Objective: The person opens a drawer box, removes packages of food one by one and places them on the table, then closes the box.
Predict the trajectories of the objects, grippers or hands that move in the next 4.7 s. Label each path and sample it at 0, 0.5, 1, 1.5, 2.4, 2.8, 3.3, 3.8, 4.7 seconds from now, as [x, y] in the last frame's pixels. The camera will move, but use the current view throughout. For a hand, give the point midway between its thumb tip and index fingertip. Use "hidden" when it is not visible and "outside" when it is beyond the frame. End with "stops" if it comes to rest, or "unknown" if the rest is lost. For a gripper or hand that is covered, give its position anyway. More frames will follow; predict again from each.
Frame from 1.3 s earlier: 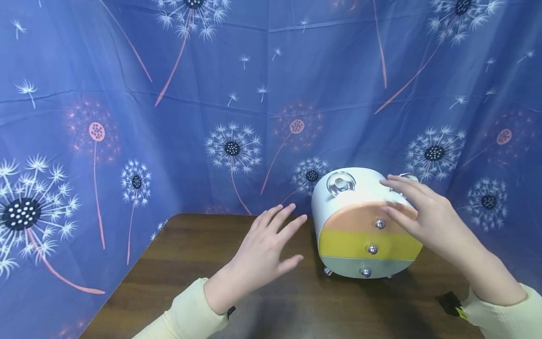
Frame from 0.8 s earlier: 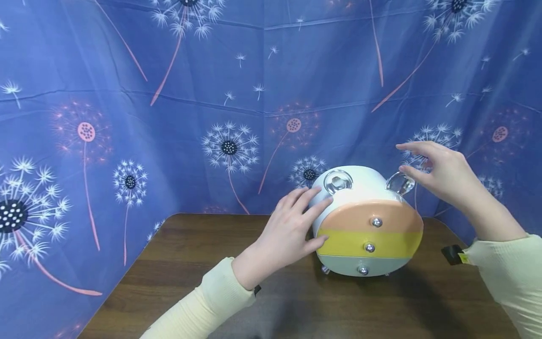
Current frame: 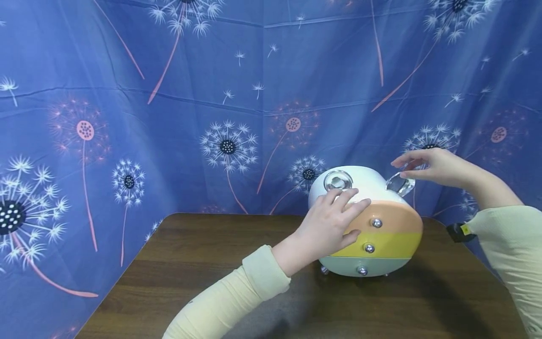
orange drawer with silver knob: [374, 218] [374, 218] [374, 218] [370, 214] [369, 214] [369, 214] [372, 218] [376, 224] [382, 236]
left hand: [371, 217] [390, 231] [389, 227] [389, 225] [389, 227] [391, 224] [395, 228] [398, 236] [406, 247]

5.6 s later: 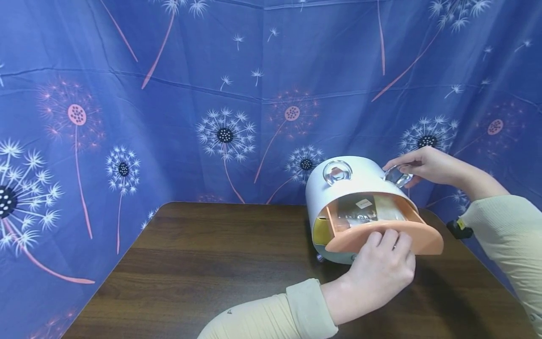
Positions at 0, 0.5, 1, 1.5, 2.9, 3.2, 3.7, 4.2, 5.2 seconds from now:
clear plastic food packet: [367, 211] [367, 211] [367, 211] [367, 211] [367, 211] [367, 211] [367, 211] [384, 211] [385, 212]
left hand: [411, 250] [413, 254] [419, 248] [394, 212] [385, 225] [387, 226] [385, 229] [387, 233] [391, 223]

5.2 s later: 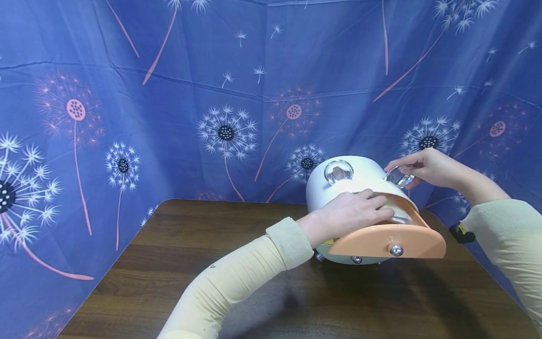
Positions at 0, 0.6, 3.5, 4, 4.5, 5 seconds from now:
clear plastic food packet: [389, 213] [395, 210] [386, 180] [352, 166] [329, 166] [307, 172]
left hand: [393, 224] [390, 215] [373, 152] [338, 141] [312, 142] [297, 150]

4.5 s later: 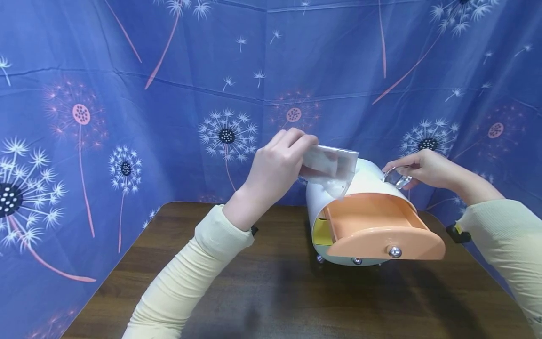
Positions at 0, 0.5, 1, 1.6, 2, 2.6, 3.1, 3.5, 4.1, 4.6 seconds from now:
clear plastic food packet: [326, 168] [305, 173] [290, 178] [277, 183] [277, 189] [278, 197] [277, 201] [280, 204] [281, 212] [279, 212]
left hand: [310, 145] [295, 152] [284, 159] [272, 167] [271, 174] [274, 184] [274, 189] [275, 194] [279, 199] [276, 202]

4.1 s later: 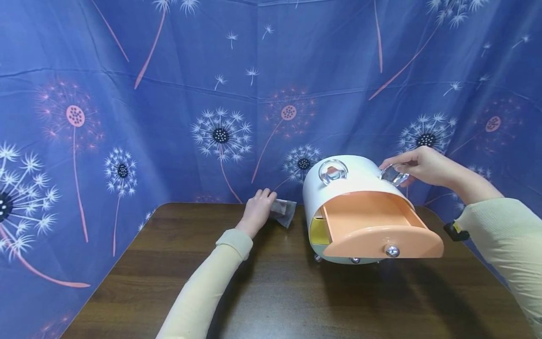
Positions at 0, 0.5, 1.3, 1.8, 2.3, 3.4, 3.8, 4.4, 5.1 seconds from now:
clear plastic food packet: [278, 211] [276, 211] [280, 217] [277, 220] [275, 221] [267, 223] stops
left hand: [275, 199] [273, 201] [280, 210] [280, 220] [277, 225] [275, 229] [278, 232] [277, 224] [283, 233]

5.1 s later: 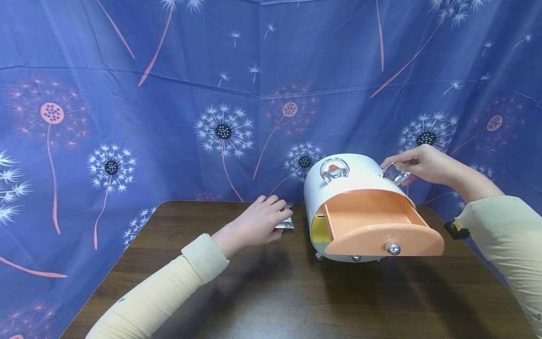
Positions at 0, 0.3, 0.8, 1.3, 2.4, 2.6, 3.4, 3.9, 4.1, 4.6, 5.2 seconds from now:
left hand: [290, 224] [293, 223] [304, 220] [332, 225] [388, 248] [392, 250] [414, 266] [416, 268] [415, 266] [412, 260] [407, 253]

